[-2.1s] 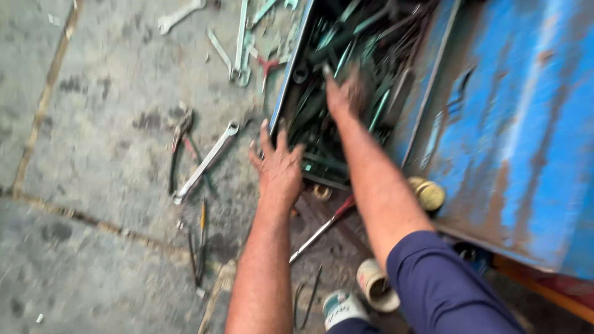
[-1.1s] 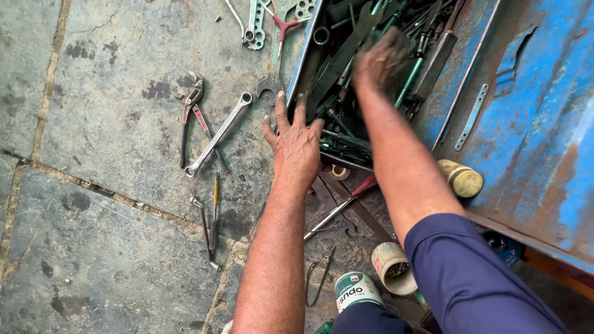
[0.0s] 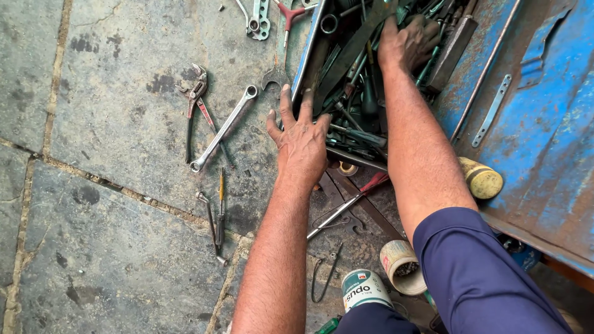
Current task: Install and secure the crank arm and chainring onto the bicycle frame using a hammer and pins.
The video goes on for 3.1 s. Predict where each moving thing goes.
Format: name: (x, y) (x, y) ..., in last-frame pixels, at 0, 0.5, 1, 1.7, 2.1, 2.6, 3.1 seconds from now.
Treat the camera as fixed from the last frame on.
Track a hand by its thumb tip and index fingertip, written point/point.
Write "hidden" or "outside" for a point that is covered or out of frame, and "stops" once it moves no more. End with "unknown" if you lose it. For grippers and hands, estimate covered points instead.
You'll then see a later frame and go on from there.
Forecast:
left hand: (329, 162)/(329, 127) (314, 147)/(330, 127) (326, 156)/(331, 126) (317, 136)/(327, 123) (318, 139)/(322, 132) (315, 250)/(295, 239) (340, 317)/(330, 302)
right hand: (390, 20)/(415, 18) (400, 10)/outside (414, 15)/(419, 11) (382, 33)/(390, 25) (331, 125)/(340, 127) (325, 113)/(338, 111) (334, 126)/(344, 105)

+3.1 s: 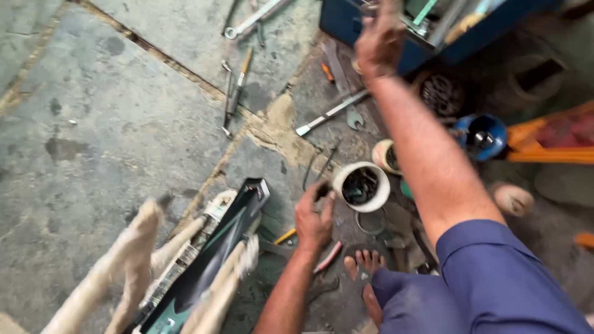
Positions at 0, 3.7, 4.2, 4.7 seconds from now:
left hand: (332, 194)/(325, 182) outside outside outside

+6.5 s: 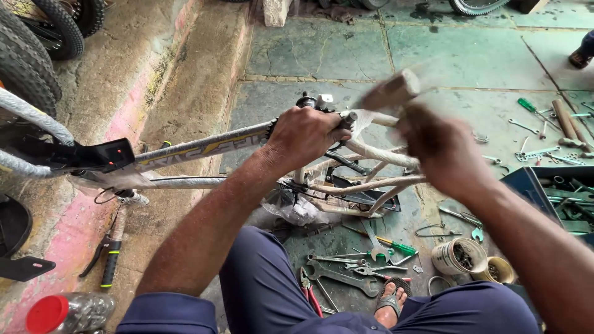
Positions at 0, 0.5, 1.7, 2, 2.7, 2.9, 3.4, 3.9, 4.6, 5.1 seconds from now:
wooden-handled hammer: (394, 100) (395, 126) (394, 131) (429, 154) (521, 147) (491, 134) (414, 259) (355, 271) stops
black chainring with crank arm: (311, 132) (311, 132) (309, 134) (310, 132) (313, 132) (308, 134) (344, 124) (332, 127) (324, 131) (324, 131)
steel tubular socket punch: (347, 121) (350, 129) (352, 133) (364, 135) (361, 138) (351, 141) (354, 143) (347, 153) (360, 147) (349, 160)
left hand: (351, 135)/(330, 133) (353, 137)/(337, 134) (337, 142)/(337, 134) (336, 143)/(338, 135) (335, 143)/(334, 135) (328, 147)/(326, 138) (336, 145)/(338, 139) (325, 148)/(318, 142) (331, 153)/(331, 143) (314, 169)/(301, 154)
right hand: (421, 126)/(418, 108) (366, 133)/(380, 118) (368, 129)/(380, 119) (422, 142)/(419, 146) (493, 143)/(499, 127) (475, 120)/(465, 122) (339, 244)/(345, 245) (340, 234)/(341, 230) (355, 150)/(353, 141) (381, 171)/(378, 155)

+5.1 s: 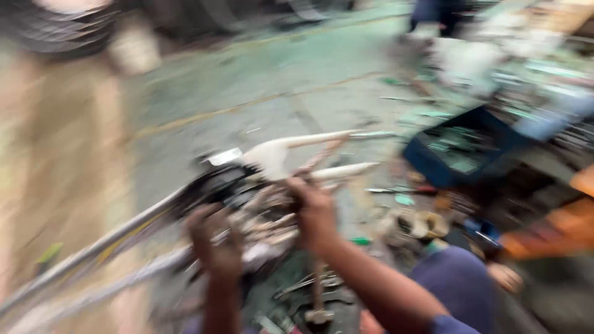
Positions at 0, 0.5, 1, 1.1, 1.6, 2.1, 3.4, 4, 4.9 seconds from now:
steel tubular socket punch: (263, 197) (259, 207) (278, 215) (290, 214) (312, 237) hidden (305, 245) (300, 247) (281, 285)
small steel cotter pin: hidden hidden hidden hidden hidden hidden hidden (281, 262) (181, 250)
left hand: (229, 221)/(210, 212) (228, 211)/(226, 205) (222, 220)/(215, 215) (223, 227)/(213, 222) (248, 254)/(236, 251) (269, 267)/(264, 256) (288, 268)/(283, 262) (285, 261)/(283, 260) (231, 233)/(236, 226)
right hand: (296, 196)/(288, 182) (272, 212)/(267, 207) (270, 219)/(271, 211) (276, 219)/(277, 212) (298, 244)/(295, 238) (283, 256)/(279, 246) (293, 255)/(287, 250) (291, 256)/(282, 251) (277, 293)/(275, 282)

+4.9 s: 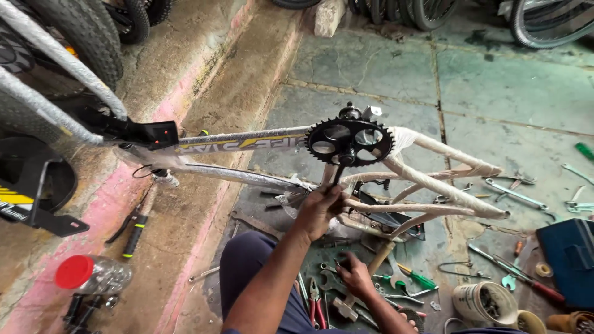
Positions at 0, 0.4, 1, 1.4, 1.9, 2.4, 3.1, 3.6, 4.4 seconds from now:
wooden-handled hammer: (351, 302) (351, 302) (351, 302) (351, 302) (351, 302) (351, 302) (351, 302) (370, 279) (455, 175)
small steel cotter pin: (299, 178) (269, 150) (340, 174) (372, 154) (371, 152) (376, 151) hidden hidden (368, 153)
left hand: (335, 190)/(340, 188) (272, 154)/(271, 148) (357, 185)/(349, 174) (352, 156)/(347, 154) (354, 152)/(348, 147) (352, 157)/(349, 152) (349, 160)/(343, 155) (347, 155)/(361, 158) (349, 153)/(364, 151)
right hand: (337, 266)/(340, 257) (387, 207)/(384, 199) (397, 181)/(395, 172) (390, 156)/(387, 153) (381, 154)/(383, 150) (382, 157)/(386, 150) (349, 219)/(352, 215) (356, 282)/(359, 278) (446, 195)/(439, 176)

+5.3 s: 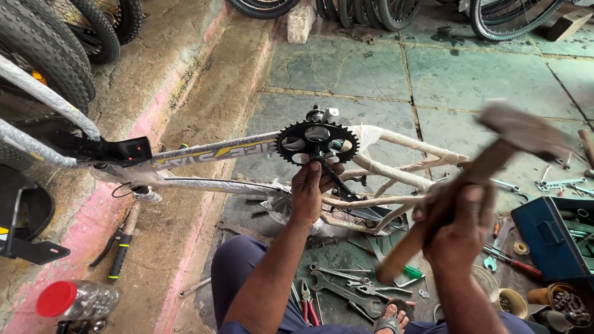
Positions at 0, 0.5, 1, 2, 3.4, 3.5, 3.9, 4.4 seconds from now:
wooden-handled hammer: (487, 165) (448, 167) (369, 187) (363, 193) (431, 184) (433, 185) (438, 186) (433, 187)
left hand: (315, 164)/(330, 162) (318, 167)/(327, 162) (334, 177)/(335, 176) (339, 178)/(341, 177) (338, 193)/(338, 192) (309, 193)/(312, 191) (252, 151)/(253, 151) (240, 150)/(248, 151)
right hand: (475, 189)/(463, 184) (435, 189)/(427, 183) (376, 205)/(367, 196) (355, 207)/(354, 208) (412, 187)/(429, 185) (412, 189)/(430, 184) stops

